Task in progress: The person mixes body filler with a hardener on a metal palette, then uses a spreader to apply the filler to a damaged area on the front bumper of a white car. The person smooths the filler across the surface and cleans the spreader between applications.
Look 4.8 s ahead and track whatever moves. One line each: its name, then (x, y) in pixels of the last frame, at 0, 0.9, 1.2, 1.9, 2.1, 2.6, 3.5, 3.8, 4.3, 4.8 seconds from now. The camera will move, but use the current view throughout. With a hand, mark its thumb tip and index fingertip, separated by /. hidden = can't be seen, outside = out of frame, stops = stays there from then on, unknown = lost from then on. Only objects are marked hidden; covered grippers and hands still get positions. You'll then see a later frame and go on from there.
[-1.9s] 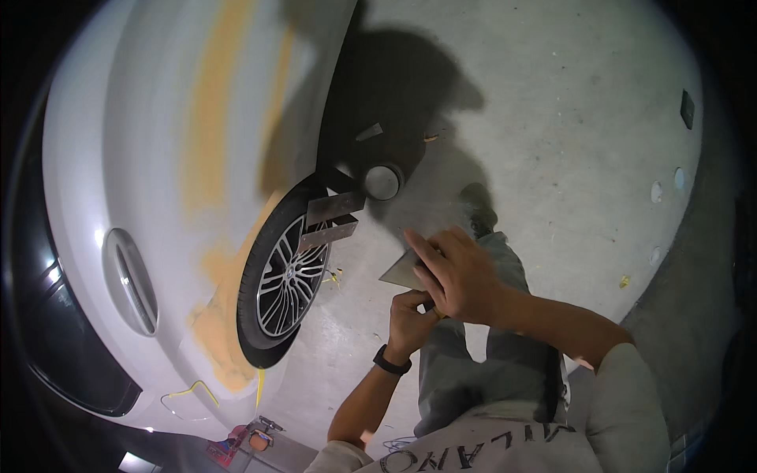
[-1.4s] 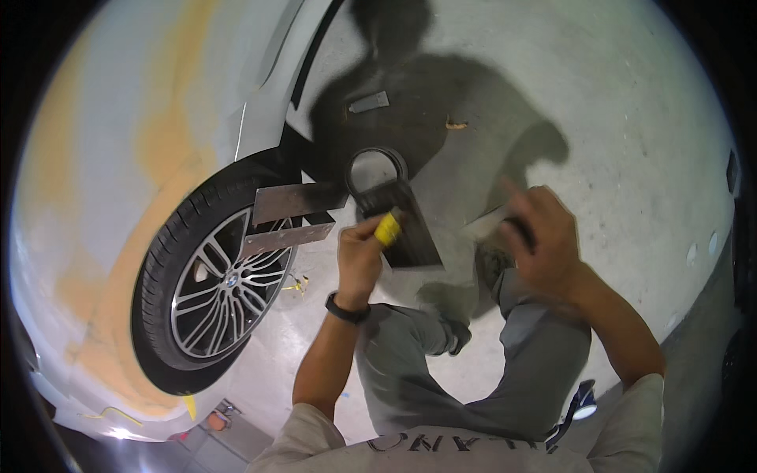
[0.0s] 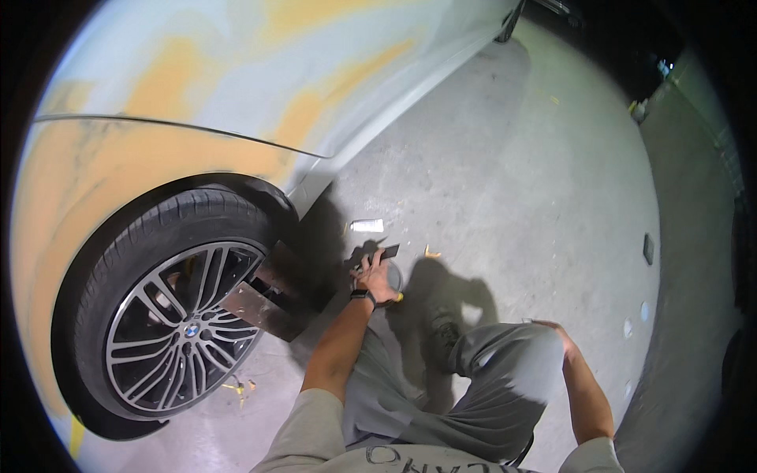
dark metal mixing palette: (380, 257) (336, 285) (333, 305) (344, 299) (343, 299) (342, 295) (350, 279) (362, 259) (374, 256) (400, 241)
small metal spreader: (539, 323) (421, 244) (386, 259) (376, 279) (375, 281) (393, 266) (412, 256) (436, 237) (459, 242) (459, 236)
round metal can lid: (388, 278) (355, 319) (353, 334) (364, 331) (363, 333) (358, 329) (364, 311) (375, 286) (384, 279) (379, 277)
left hand: (398, 298)/(384, 261) (376, 322)/(346, 289) (374, 327)/(342, 308) (360, 327)/(372, 317) (361, 328)/(369, 315) (372, 323)/(356, 305) (376, 319)/(354, 279) (383, 301)/(369, 261) (388, 297)/(379, 264) (395, 255)/(391, 227)
right hand: (535, 324)/(526, 324) (424, 258)/(423, 254) (393, 272)/(389, 270) (383, 286)/(385, 283) (382, 288)/(385, 286) (390, 270)/(399, 263) (412, 261)/(412, 262) (440, 247)/(439, 246) (470, 263)/(468, 257) (473, 259)/(472, 261)

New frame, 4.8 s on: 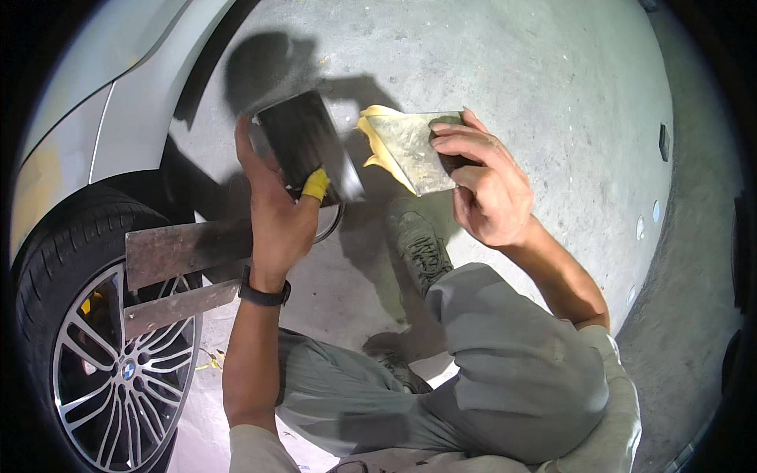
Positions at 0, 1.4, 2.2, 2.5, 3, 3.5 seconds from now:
dark metal mixing palette: (307, 149) (272, 194) (196, 247) (228, 263) (289, 232) (335, 216)
small metal spreader: (416, 149) (387, 236) (304, 205) (278, 212) stops
white hardener tube: (279, 111) (279, 111) (279, 111) (274, 113) (346, 110) (374, 177)
left hand: (306, 175)/(283, 128) (260, 233)/(247, 189) (199, 288)/(196, 270) (222, 299)/(220, 278) (273, 269)/(274, 240) (315, 245)/(320, 216)
right hand: (460, 166)/(458, 176) (427, 222)/(396, 217) (314, 178)/(301, 159) (287, 116)/(274, 103) (317, 89)/(341, 109) (368, 195)/(387, 170)

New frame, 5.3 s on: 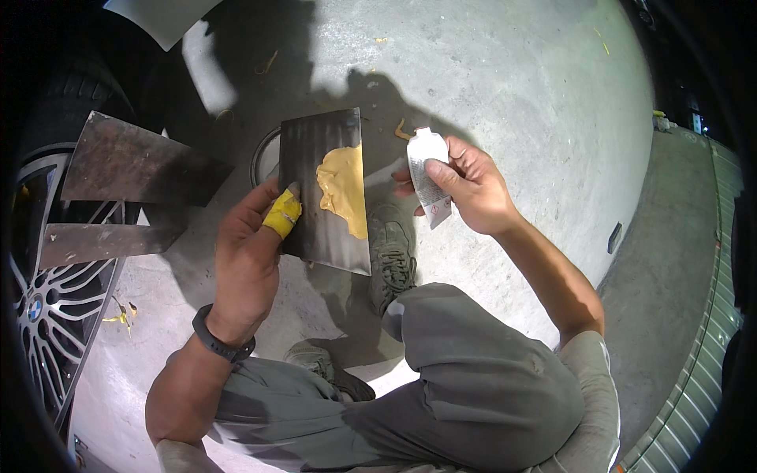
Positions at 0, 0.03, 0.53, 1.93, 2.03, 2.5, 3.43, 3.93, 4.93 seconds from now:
dark metal mixing palette: (324, 189) (324, 190) (332, 199) (345, 210) (346, 210) (220, 167) (244, 187) (294, 205) (398, 276)
small metal spreader: (288, 168) (288, 168) (288, 168) (288, 168) (288, 168) (288, 168) (350, 177) (351, 199) hidden
white hardener tube: (429, 175) (430, 175) (422, 198) (408, 211) (409, 213) (327, 84) (289, 90) stops
left hand: (284, 213)/(302, 178) (284, 213)/(303, 178) (289, 224)/(309, 190) (306, 234)/(326, 193) (306, 234)/(326, 193) (172, 215)/(186, 170) (201, 205)/(215, 165) (250, 221)/(268, 178) (305, 326)/(335, 180)
right hand: (429, 163)/(410, 156) (428, 164)/(411, 157) (408, 184)/(419, 201) (398, 216)/(435, 222) (398, 223)/(433, 226) (319, 85)/(331, 83) (366, 172)/(368, 148) (349, 182)/(348, 146) (593, 324)/(599, 315)

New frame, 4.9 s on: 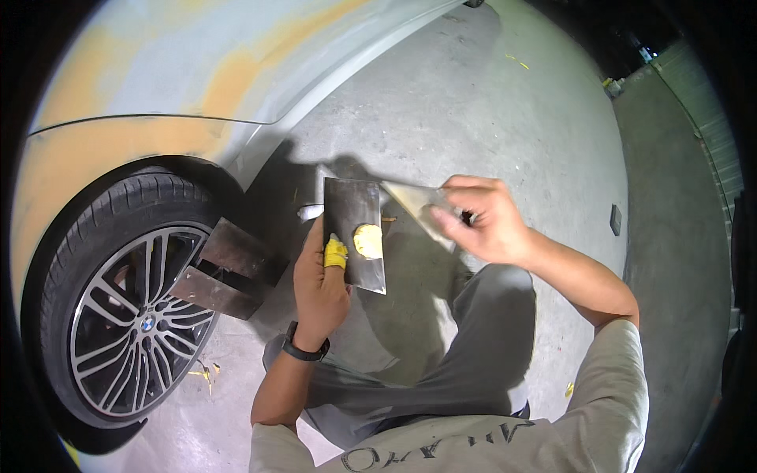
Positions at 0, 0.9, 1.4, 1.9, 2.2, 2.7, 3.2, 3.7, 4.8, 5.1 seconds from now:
dark metal mixing palette: (355, 233) (413, 143) (434, 105) (431, 101) (391, 114) (336, 153) (366, 142) (373, 144) (353, 171) (360, 161)
small metal spreader: (423, 209) (520, 88) (547, 61) (475, 65) (421, 57) (359, 79) (405, 80) (412, 99) (418, 120) (403, 97)
left hand: (334, 250)/(334, 215) (414, 162)/(389, 134) (423, 119)/(412, 89) (417, 108)/(409, 80) (382, 134)/(366, 111) (349, 186)/(310, 167) (369, 167)/(338, 150) (374, 173)/(343, 157) (365, 198)/(332, 177) (363, 194)/(330, 175)
right hand: (437, 227)/(437, 223) (474, 134)/(477, 130) (495, 107)/(495, 105) (482, 95)/(477, 92) (438, 103)/(430, 101) (356, 123)/(353, 122) (387, 116)/(381, 115) (390, 119)/(384, 118) (392, 139)/(387, 140) (384, 134)/(377, 133)

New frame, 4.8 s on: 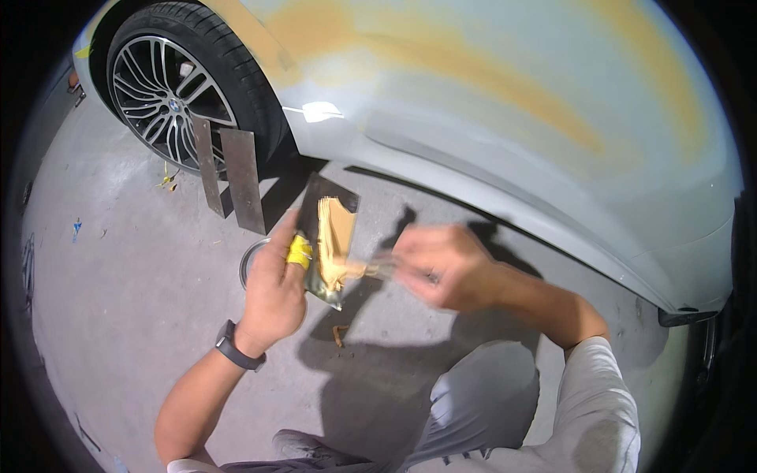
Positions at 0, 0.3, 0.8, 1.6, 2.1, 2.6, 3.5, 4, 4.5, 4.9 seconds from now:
dark metal mixing palette: (326, 239) (351, 245) (346, 244) (349, 236) (354, 236) (353, 234) (348, 244) (386, 268) (336, 227) (350, 243)
small metal spreader: (384, 268) (412, 225) (405, 223) (391, 234) (389, 235) (390, 236) (389, 247) (420, 232) (397, 279) (405, 254)
left hand: (292, 266)/(307, 215) (301, 264)/(310, 212) (302, 254)/(315, 209) (310, 254)/(325, 206) (312, 257)/(327, 205) (307, 251)/(322, 203) (306, 253)/(321, 219) (344, 277)/(363, 242) (315, 236)/(321, 211) (317, 250)/(329, 222)
right hand: (398, 272)/(391, 264) (399, 257)/(391, 244) (399, 260)/(383, 244) (408, 254)/(401, 242) (413, 251)/(396, 234) (412, 257)/(394, 241) (404, 269)/(393, 261) (432, 228)/(431, 202) (410, 269)/(400, 245) (424, 266)/(401, 258)

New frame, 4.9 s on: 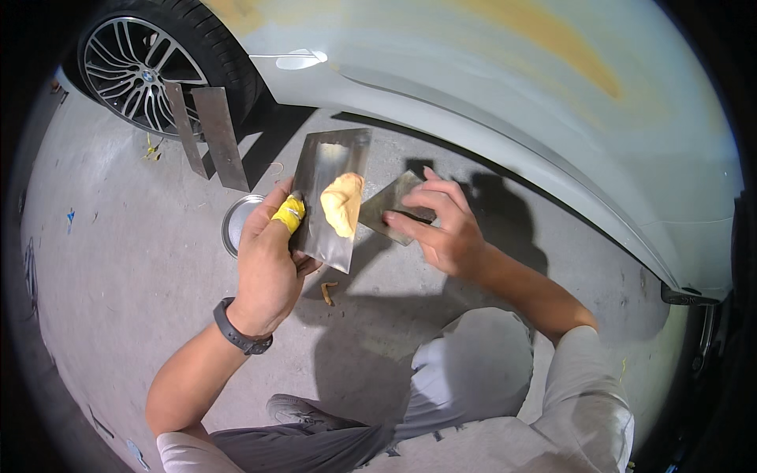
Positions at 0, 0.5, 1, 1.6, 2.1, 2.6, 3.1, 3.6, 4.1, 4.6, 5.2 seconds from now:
dark metal mixing palette: (330, 197) (349, 204) (343, 195) (350, 202) (334, 202) (348, 218) (332, 196) (343, 206) (348, 205) (348, 205) (363, 195)
small metal spreader: (396, 208) (402, 228) (389, 239) (416, 198) (390, 215) (437, 191) (390, 252) (416, 209) (399, 246) (398, 233) (403, 195)
left hand: (290, 208)/(305, 175) (311, 213)/(320, 179) (302, 208)/(315, 170) (301, 212)/(316, 170) (298, 210)/(307, 177) (294, 215)/(312, 190) (303, 200)/(316, 181) (301, 215)/(315, 182) (316, 220)/(330, 183) (309, 217)/(324, 176) (319, 216)/(330, 170)
right hand: (419, 222)/(390, 213) (406, 239)/(416, 232) (407, 233)/(407, 226) (411, 226)/(399, 210) (420, 235)/(396, 218) (445, 199)/(438, 174) (399, 236)/(388, 207) (427, 219)/(415, 208) (412, 246)/(415, 238) (412, 248)/(407, 239) (423, 230)/(405, 209)

